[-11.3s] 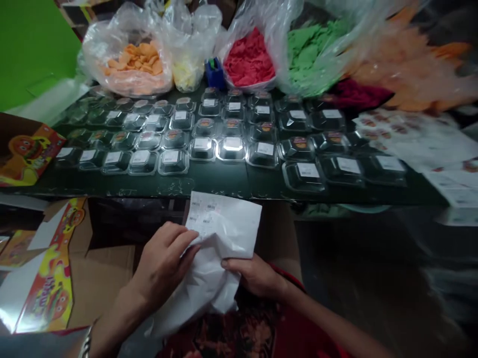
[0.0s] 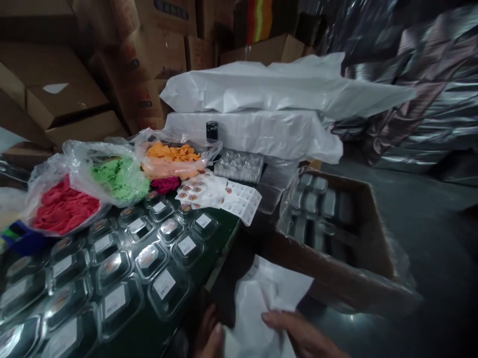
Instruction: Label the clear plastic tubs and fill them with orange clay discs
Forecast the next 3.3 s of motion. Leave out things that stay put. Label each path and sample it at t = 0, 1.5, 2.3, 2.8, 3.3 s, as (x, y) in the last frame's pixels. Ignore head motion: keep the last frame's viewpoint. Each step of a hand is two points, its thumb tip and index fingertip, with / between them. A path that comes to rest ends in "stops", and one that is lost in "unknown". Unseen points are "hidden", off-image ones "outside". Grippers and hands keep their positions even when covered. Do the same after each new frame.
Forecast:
white barcode label sheet: (261, 313) (253, 193) (229, 191) stops
right hand: (265, 320)/(256, 319) (252, 195)/(240, 184) (207, 196)/(205, 193) (219, 209)/(219, 200) (224, 207)/(223, 206)

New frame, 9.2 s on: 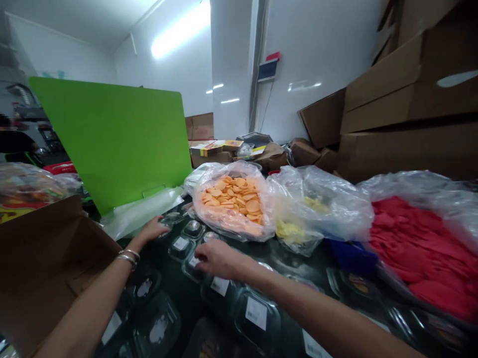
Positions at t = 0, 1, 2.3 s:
right hand: (200, 265)/(199, 261) (197, 228)/(198, 229) (203, 228)/(201, 229)

